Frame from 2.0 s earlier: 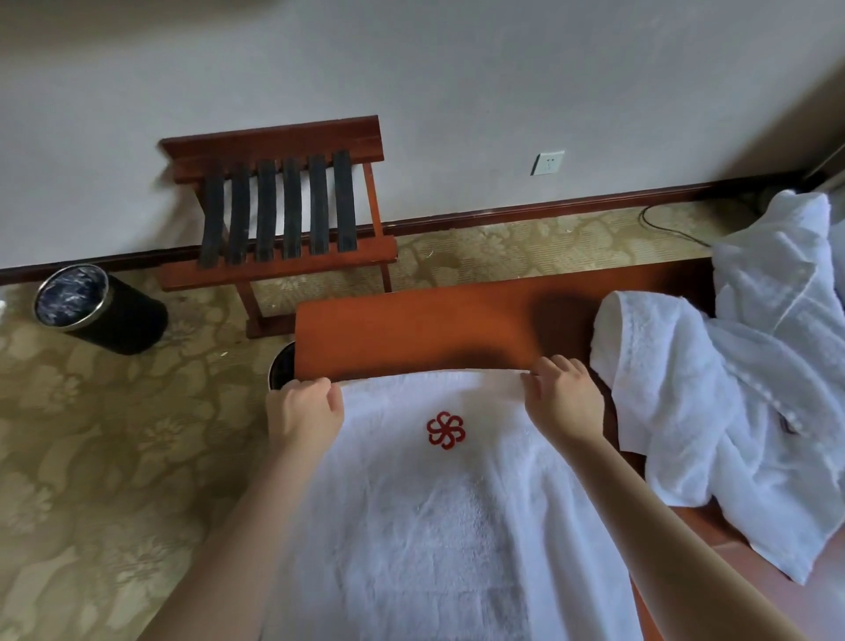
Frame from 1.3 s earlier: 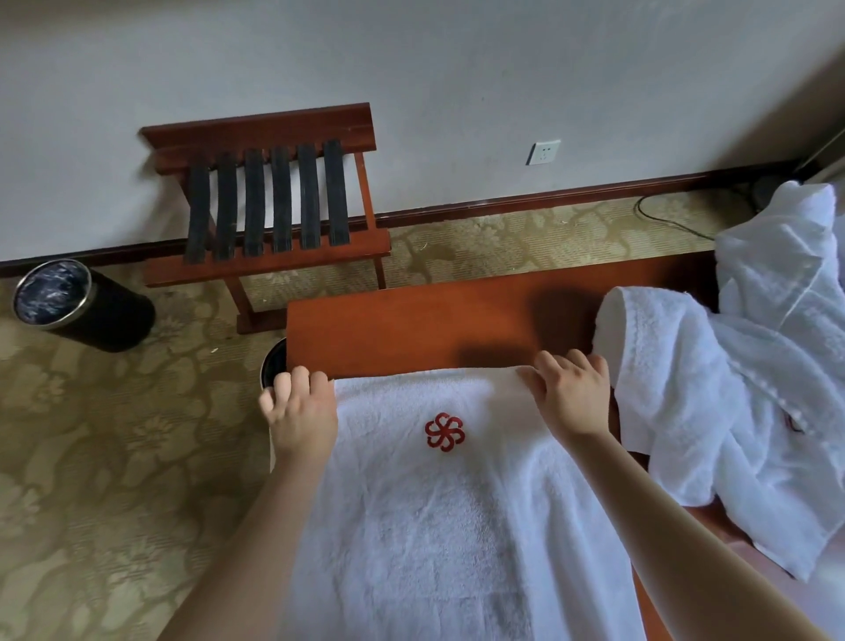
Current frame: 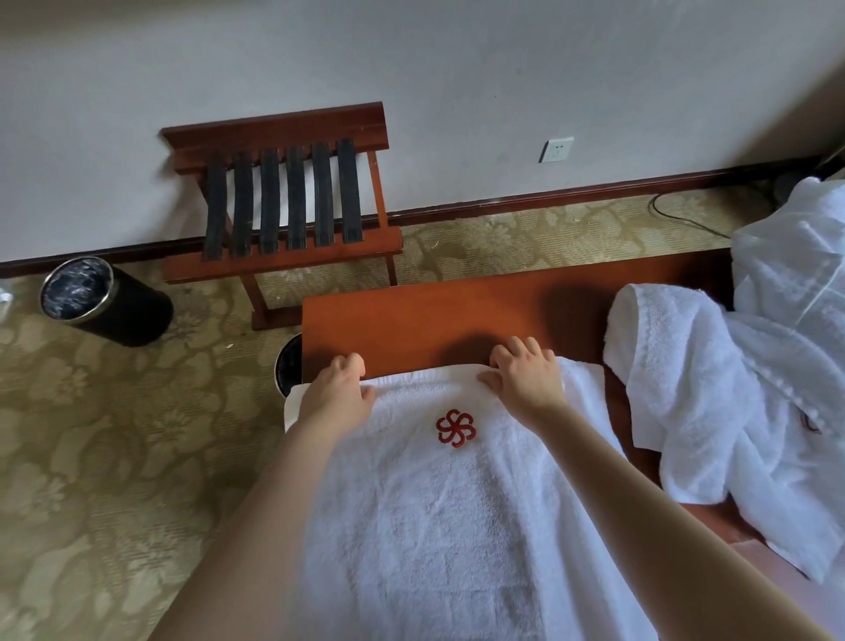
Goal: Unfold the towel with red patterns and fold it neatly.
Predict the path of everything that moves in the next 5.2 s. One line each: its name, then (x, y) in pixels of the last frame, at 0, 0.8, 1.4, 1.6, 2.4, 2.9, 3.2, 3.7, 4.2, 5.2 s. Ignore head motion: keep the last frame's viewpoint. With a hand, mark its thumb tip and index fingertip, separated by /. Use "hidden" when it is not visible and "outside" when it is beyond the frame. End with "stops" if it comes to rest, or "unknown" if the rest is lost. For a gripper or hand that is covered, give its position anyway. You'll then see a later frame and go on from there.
white towel with red flower emblem: (459, 518) (464, 558) (462, 342) (461, 265) (433, 361) (449, 292) (446, 428) (454, 522) (460, 561) (475, 515)
left hand: (367, 383)/(358, 376) (315, 451)/(325, 433) (114, 294)/(156, 256) outside/(17, 152) (46, 214)/(97, 201) (203, 304)/(217, 262) (283, 485)/(296, 459) outside (397, 607)/(382, 627) (446, 429)/(433, 374)
right hand: (480, 368)/(495, 363) (560, 411)/(557, 424) (727, 186)/(707, 214) outside/(829, 50) (705, 211)/(702, 202) (675, 242)/(661, 234) (622, 428)/(621, 430) (624, 613)/(613, 593) (560, 575)/(585, 577) (596, 355)/(595, 367)

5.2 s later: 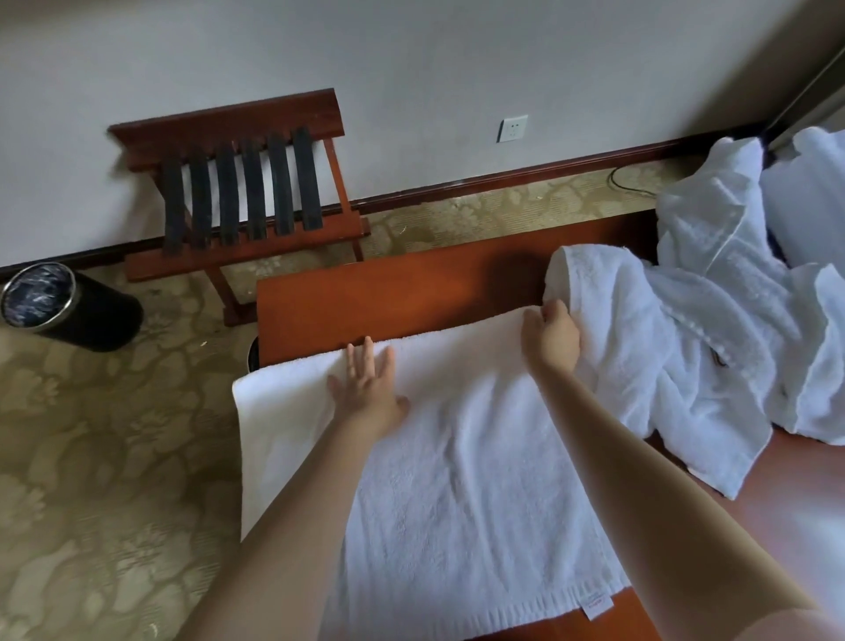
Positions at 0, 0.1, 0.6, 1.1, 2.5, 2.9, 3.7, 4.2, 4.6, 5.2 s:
white towel with red flower emblem: (429, 469) (431, 470) (425, 476) (413, 477) (426, 463) (428, 463) (439, 474) (433, 496) (455, 500) (449, 509)
left hand: (401, 394)/(387, 344) (403, 393)/(386, 344) (415, 390)/(410, 353) (482, 444)/(472, 419) (576, 419)/(587, 420) (572, 430)/(591, 428) (590, 437)/(607, 427) (513, 534)/(515, 516) (370, 623)/(369, 619) outside
right hand: (534, 314)/(533, 326) (542, 316)/(541, 329) (518, 391)/(518, 357) (585, 461)/(584, 464) (610, 506)/(628, 528) (616, 537)/(624, 535) (644, 543)/(664, 537) (598, 546)/(587, 525) (439, 601)/(429, 582) outside/(412, 624)

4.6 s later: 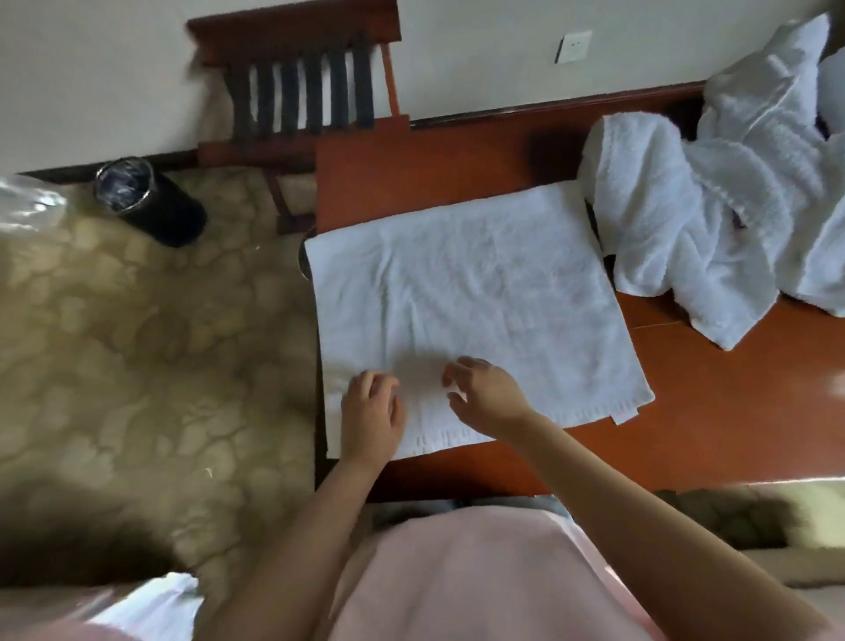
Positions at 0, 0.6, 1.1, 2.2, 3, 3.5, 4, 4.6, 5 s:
white towel with red flower emblem: (475, 317) (469, 324) (466, 333) (470, 338) (470, 338) (470, 338) (470, 338) (470, 338) (468, 355)
left hand: (395, 401)/(395, 396) (381, 456)/(378, 439) (419, 445)/(421, 433) (444, 437)/(432, 383) (415, 378)/(392, 336) (395, 302)/(360, 267) (398, 306)/(357, 266) (381, 406)/(378, 406) (390, 526)/(392, 481)
right hand: (453, 390)/(446, 379) (438, 431)/(428, 414) (489, 453)/(475, 446) (479, 421)/(469, 382) (452, 362)/(453, 329) (415, 285)/(412, 251) (481, 229)/(495, 202) (439, 356)/(439, 337) (445, 519)/(453, 462)

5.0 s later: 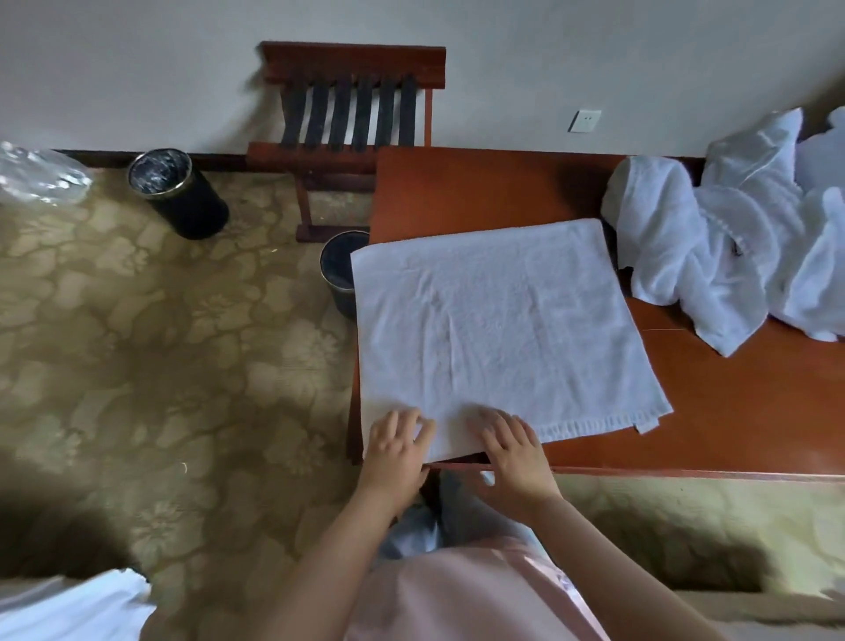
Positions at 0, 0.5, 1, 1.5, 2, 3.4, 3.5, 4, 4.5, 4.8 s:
white towel with red flower emblem: (499, 337) (482, 351) (472, 337) (474, 309) (476, 297) (473, 285) (472, 286) (476, 283) (499, 284) (499, 284)
left hand: (415, 487)/(420, 445) (357, 448)/(372, 445) (336, 393)/(349, 399) (348, 277)/(356, 277) (369, 245)/(367, 255) (433, 252)/(443, 244) (436, 252)/(444, 239) (441, 260)/(446, 240) (468, 292)/(471, 270) (469, 289)/(461, 265)
right hand: (469, 485)/(479, 432) (508, 461)/(499, 444) (568, 422)/(569, 437) (584, 289)/(575, 289) (561, 245)/(564, 260) (505, 275)/(507, 257) (516, 278)/(525, 251) (516, 279)/(519, 254) (507, 296)/(506, 268) (515, 293)/(511, 271)

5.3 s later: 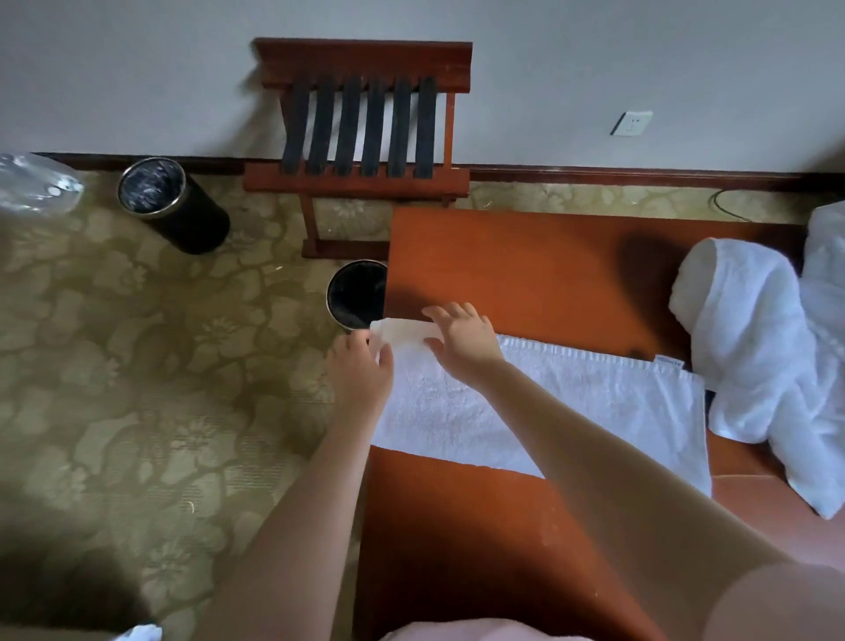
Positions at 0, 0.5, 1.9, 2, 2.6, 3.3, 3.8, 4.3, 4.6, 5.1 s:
white towel with red flower emblem: (535, 407) (520, 401) stops
left hand: (381, 346)/(371, 342) (385, 343)/(380, 356) (385, 322)/(382, 324) (391, 318)/(388, 321) (387, 324)/(379, 336) (385, 322)/(377, 320) (510, 386)/(497, 346) (515, 390)/(494, 346) (508, 388)/(490, 350) (508, 385)/(493, 342)
right hand: (427, 334)/(426, 307) (397, 321)/(398, 323) (408, 336)/(419, 324) (413, 335)/(421, 328) (418, 326)/(434, 326) (514, 350)/(548, 358) (536, 351)/(560, 351) (620, 351)/(640, 357) (571, 373)/(573, 345) (613, 398)/(631, 367)

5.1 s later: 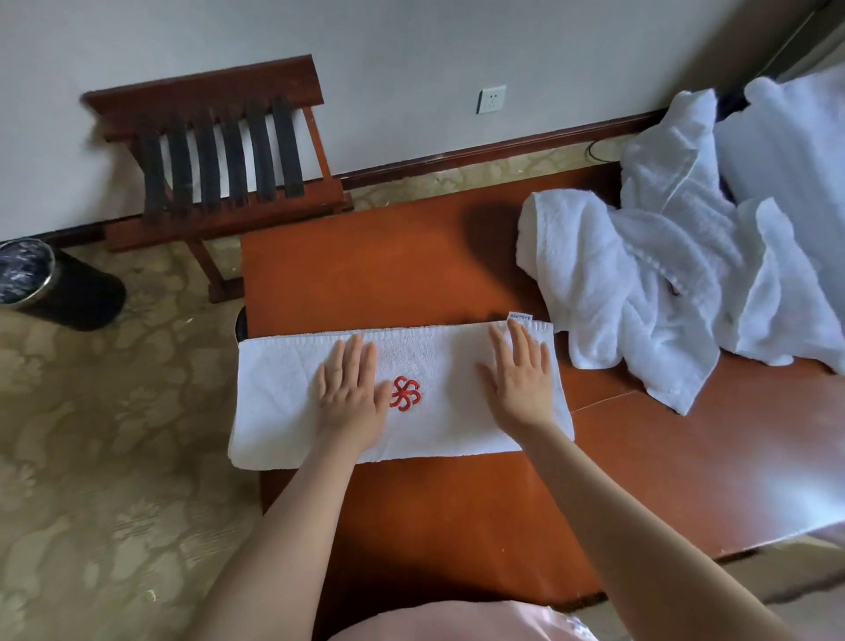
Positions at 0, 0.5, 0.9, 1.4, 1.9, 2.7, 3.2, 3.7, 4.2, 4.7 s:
white towel with red flower emblem: (403, 393) (404, 393) (400, 395) (374, 399) (375, 406) (554, 371) outside outside outside outside
left hand: (384, 378)/(363, 341) (413, 411)/(399, 368) (411, 411)/(400, 369) (278, 395)/(218, 379) (288, 410)/(281, 378) (466, 333)/(444, 299) (820, 205)/(802, 172) outside outside outside
right hand: (484, 363)/(495, 329) (506, 392)/(530, 354) (510, 392)/(512, 344) (446, 385)/(418, 335) (464, 386)/(443, 342) (632, 323)/(631, 259) outside outside outside outside

